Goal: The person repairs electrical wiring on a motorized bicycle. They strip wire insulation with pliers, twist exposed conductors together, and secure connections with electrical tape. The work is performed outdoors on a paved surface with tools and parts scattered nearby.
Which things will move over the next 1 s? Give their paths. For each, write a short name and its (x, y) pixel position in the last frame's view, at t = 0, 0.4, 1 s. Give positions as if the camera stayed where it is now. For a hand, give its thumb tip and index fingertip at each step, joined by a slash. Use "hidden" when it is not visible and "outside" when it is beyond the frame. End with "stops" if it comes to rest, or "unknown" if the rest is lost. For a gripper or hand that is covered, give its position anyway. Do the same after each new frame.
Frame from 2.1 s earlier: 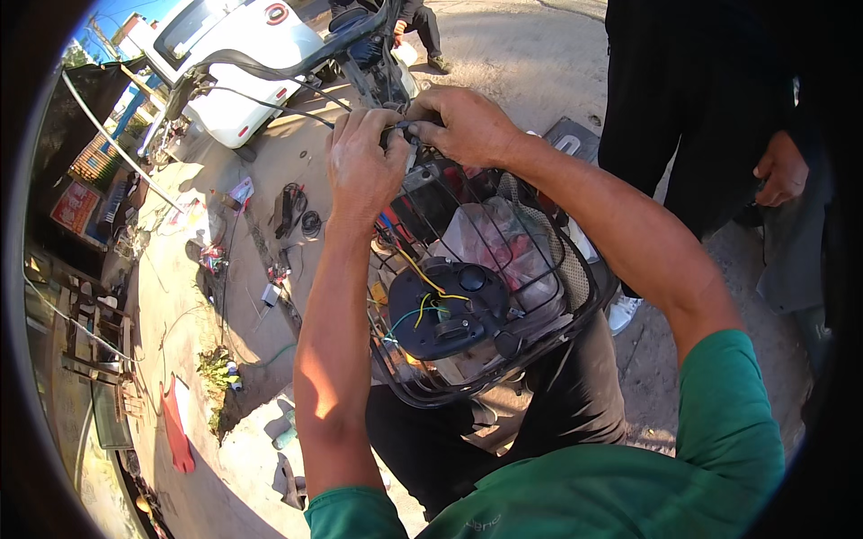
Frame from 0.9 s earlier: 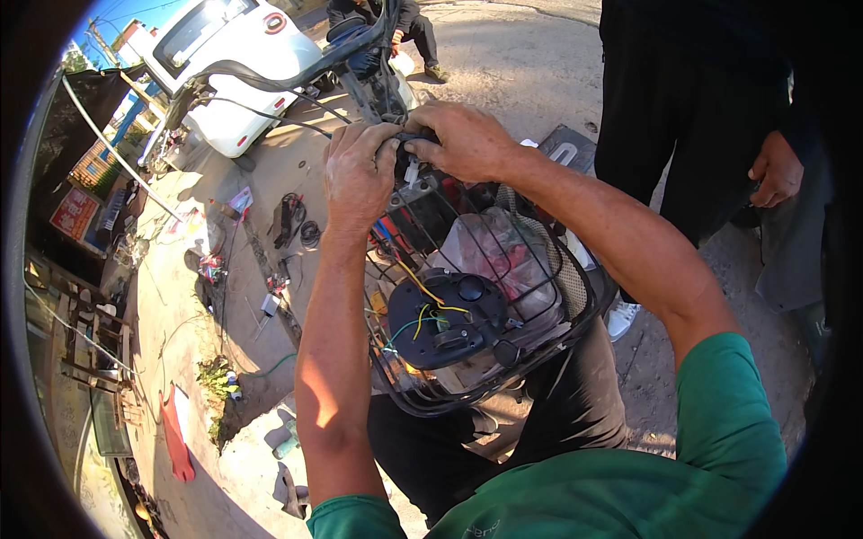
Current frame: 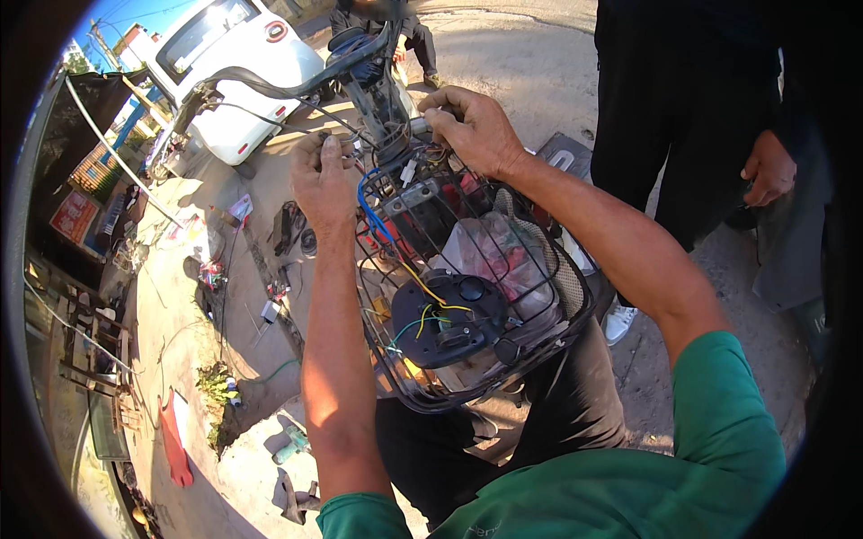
right hand: (429, 116)/(427, 111) (362, 130)/(349, 117) (373, 110)/(377, 105)

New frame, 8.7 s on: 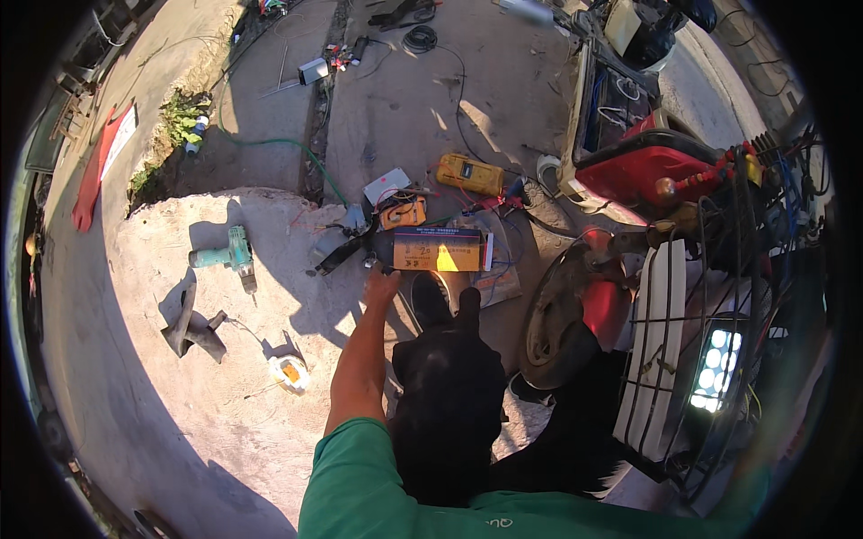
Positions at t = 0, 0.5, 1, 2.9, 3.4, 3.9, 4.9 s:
black cable with thin colored wires: hidden hidden (820, 230) hidden hidden hidden (794, 173)
left hand: (396, 273)/(380, 265) (386, 256)/(380, 253) (807, 249)/(826, 210) (377, 464)/(376, 464) (345, 463)/(345, 464) (361, 444)/(360, 445) (295, 305)/(302, 282)

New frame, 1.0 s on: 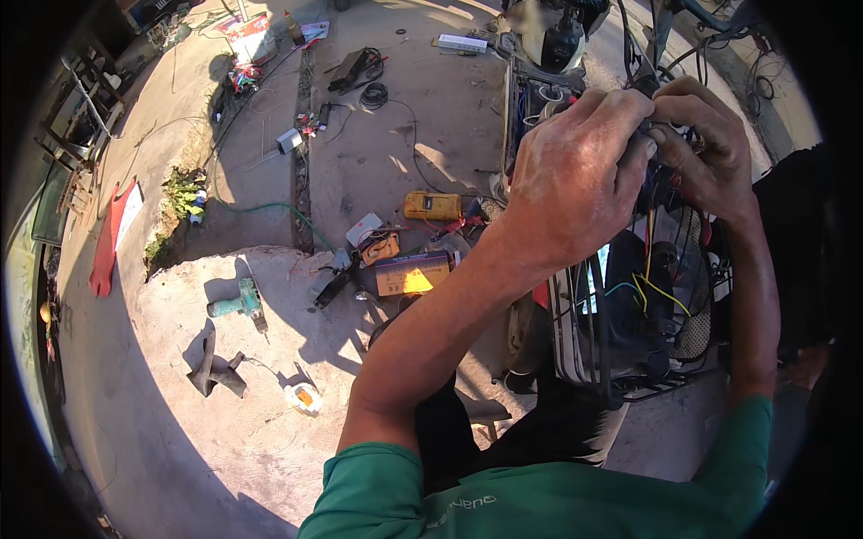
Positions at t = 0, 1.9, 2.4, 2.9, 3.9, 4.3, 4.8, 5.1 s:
yellow-green handled pliers: hidden hidden hidden hidden (304, 332) (359, 229) (584, 115) (603, 121)
black cable with thin colored wires: (650, 121) hidden hidden hidden (643, 95) (642, 95) (644, 86) (648, 88)
left hand: (633, 143)/(631, 99) (397, 481)/(397, 482) (366, 482)/(366, 483) (380, 463)/(380, 465) (295, 322)/(299, 305) (397, 297)/(398, 267) (572, 166)/(549, 174) (597, 163)/(571, 164)
right hand: (651, 136)/(644, 108) (675, 97)/(674, 93) unknown

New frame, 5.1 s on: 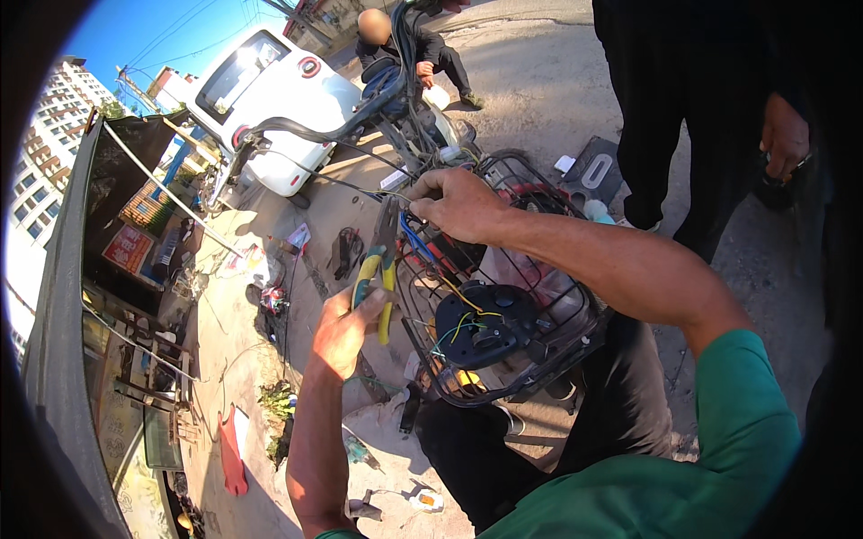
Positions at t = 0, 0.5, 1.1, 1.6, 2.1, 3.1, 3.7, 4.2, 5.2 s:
yellow-green handled pliers: (379, 263) (382, 257) (380, 250) (376, 243) (376, 246) (376, 247) (341, 364) (423, 497) (370, 447)
left hand: (381, 293)/(390, 292) (387, 290)/(388, 292) (389, 285)/(382, 286) (386, 274)/(383, 289) (385, 278)/(378, 283) (384, 274)/(381, 287) (352, 396)/(366, 393) (431, 502)/(434, 499) (383, 455)/(388, 453)
right hand: (412, 209)/(411, 203) (408, 224)/(412, 223) (406, 222)/(411, 222) (397, 207)/(403, 215) (395, 209)/(401, 218) (393, 210)/(398, 218) (391, 273)/(386, 267) (366, 375)/(354, 356) (473, 326)/(460, 323)

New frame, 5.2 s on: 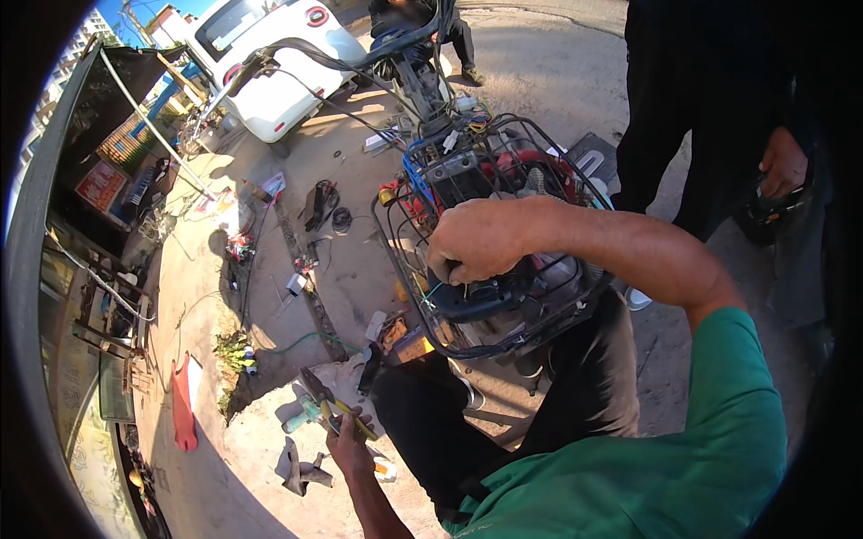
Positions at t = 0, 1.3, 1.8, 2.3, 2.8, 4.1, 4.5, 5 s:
yellow-green handled pliers: (330, 404) (312, 134) (311, 137) (347, 170) (352, 169) (325, 121) (340, 111) (339, 104)
black cable with thin colored wires: (402, 146) (353, 148) (353, 141) (362, 122) (369, 121) (367, 136) (373, 127) (374, 125)
left hand: (344, 414)/(348, 412) (341, 157)/(343, 148) (343, 160)/(342, 150) (362, 202)/(365, 186) (364, 202)/(358, 193) (361, 163)/(349, 145) (369, 145)/(360, 139) (367, 138)/(356, 124)
right hand: (465, 278)/(451, 273) (357, 156)/(358, 158) (359, 145)/(358, 146) (365, 132)/(369, 137) (366, 133)/(369, 138) (370, 146)/(374, 143) (372, 150)/(373, 138) (369, 155)/(372, 141)

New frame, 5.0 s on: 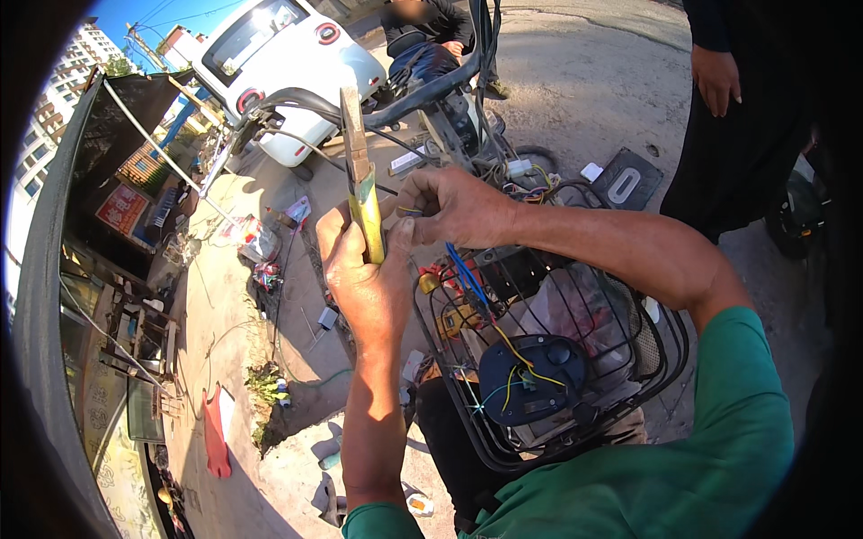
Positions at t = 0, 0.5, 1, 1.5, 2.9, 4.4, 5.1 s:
yellow-green handled pliers: (361, 182) (334, 194) (369, 246) (387, 243) (350, 352) hidden hidden
black LED headlight with wires: (530, 379) (530, 379) (530, 379) (530, 379) (530, 379) (541, 382) (509, 332)
black cable with thin colored wires: (409, 212) (401, 206) (405, 186) (407, 189) (405, 187) (413, 195) (415, 200)
left hand: (402, 227)/(386, 208) (378, 221)/(372, 218) (388, 283)/(393, 267) (409, 284)/(409, 270) (369, 361)/(374, 363) (527, 371)/(541, 355) (471, 307)/(468, 299)
right hand: (404, 238)/(406, 216) (401, 225)/(395, 218) (400, 202)/(405, 205) (400, 206)/(403, 205) (399, 206)/(392, 201) (415, 205)/(409, 199) (418, 210)/(413, 198)

